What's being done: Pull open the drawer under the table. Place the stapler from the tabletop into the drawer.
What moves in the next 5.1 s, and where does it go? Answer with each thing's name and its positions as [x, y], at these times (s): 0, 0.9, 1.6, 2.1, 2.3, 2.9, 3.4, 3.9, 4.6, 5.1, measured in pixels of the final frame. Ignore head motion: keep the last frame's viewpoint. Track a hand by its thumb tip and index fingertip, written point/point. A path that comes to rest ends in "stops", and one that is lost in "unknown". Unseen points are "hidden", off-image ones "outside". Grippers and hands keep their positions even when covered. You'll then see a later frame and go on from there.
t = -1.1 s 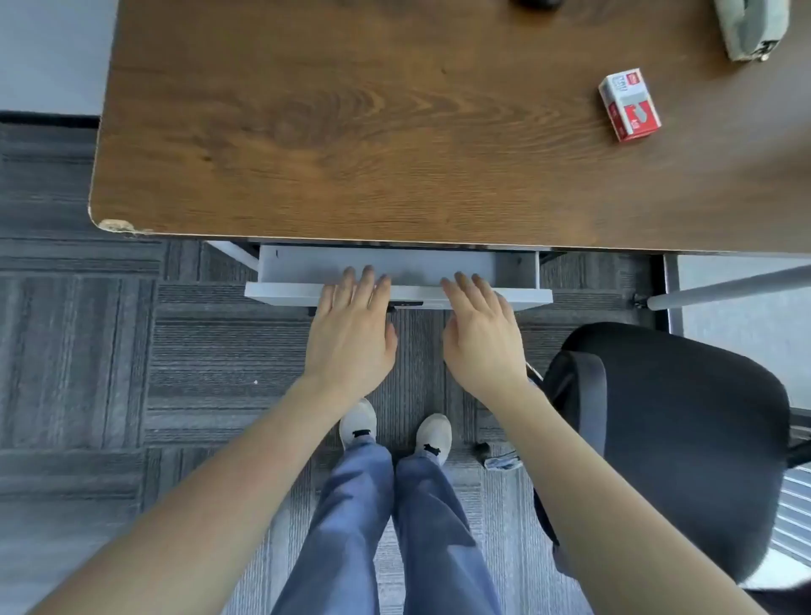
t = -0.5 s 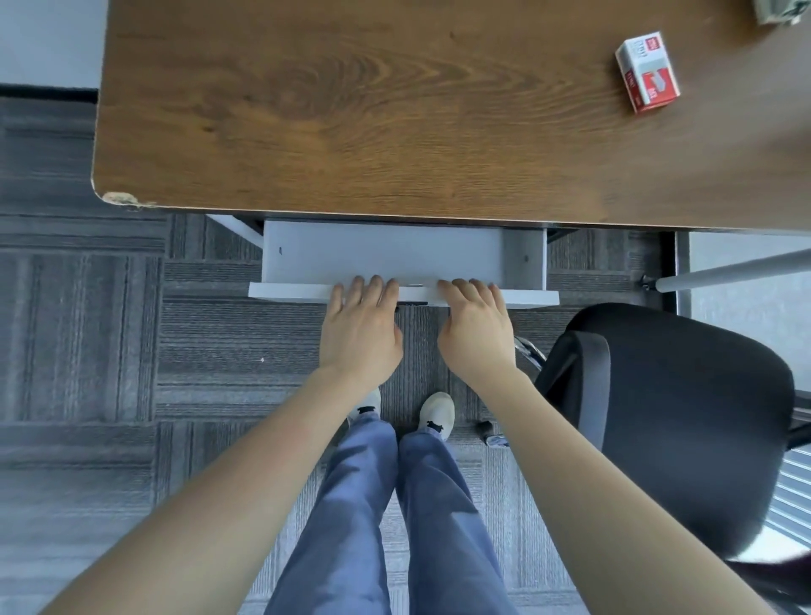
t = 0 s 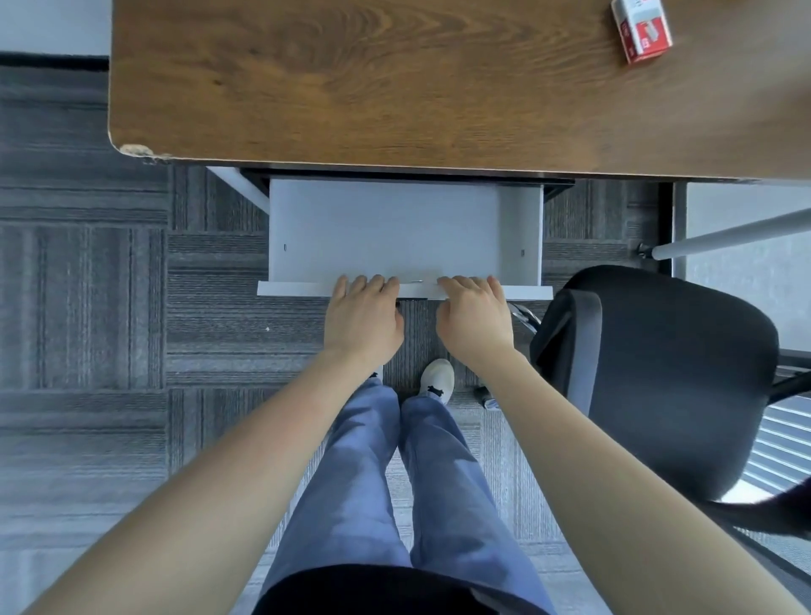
white drawer: [405, 238] [425, 262] stops
off-white stapler: outside outside outside outside outside outside outside [490, 94] [434, 255] [449, 242]
left hand: [391, 308]/[390, 280] [432, 206]/[423, 222] outside outside outside outside outside [437, 102]/[429, 123] [389, 242]/[386, 253] [406, 242]/[402, 250]
right hand: [451, 304]/[445, 287] [511, 236]/[517, 264] outside outside outside outside outside [474, 124]/[498, 149] [433, 275]/[456, 288] [439, 259]/[456, 265]

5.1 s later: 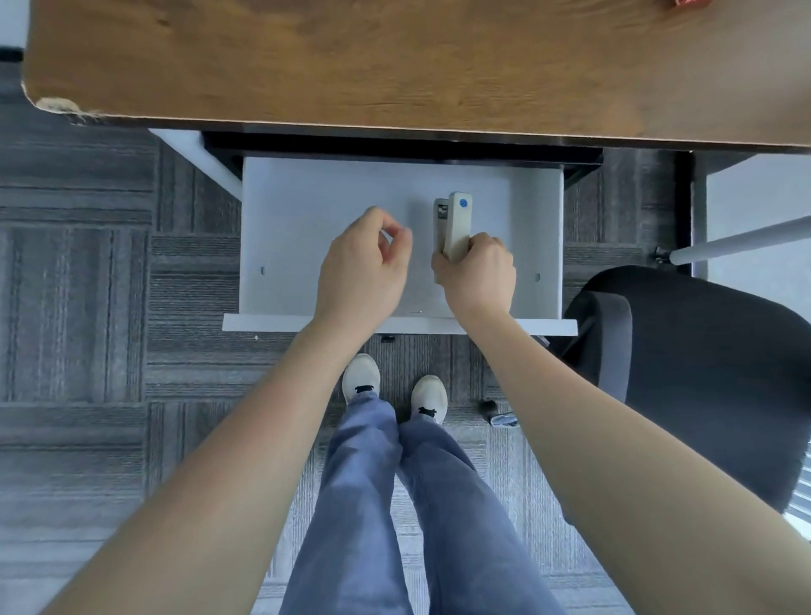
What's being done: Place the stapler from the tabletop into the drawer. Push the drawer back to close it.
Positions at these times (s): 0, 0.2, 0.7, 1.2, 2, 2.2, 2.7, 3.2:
white drawer: [408, 241] [408, 241] [408, 241] [408, 241] [403, 240] [403, 232] [403, 209] [405, 192]
off-white stapler: [454, 232] [453, 231] [441, 244] [443, 262] stops
left hand: [401, 229]/[397, 240] [409, 226]/[404, 236] [408, 231]/[403, 242] [397, 318]/[385, 292] [294, 334]/[337, 332] [293, 333]/[331, 316] [306, 277]/[333, 255] [308, 223]/[337, 199]
right hand: [442, 254]/[462, 262] [438, 257]/[462, 256] [437, 271]/[451, 265] [434, 308]/[439, 293] [479, 338]/[456, 334] [476, 329]/[454, 312] [467, 283]/[457, 267] [467, 229]/[457, 209]

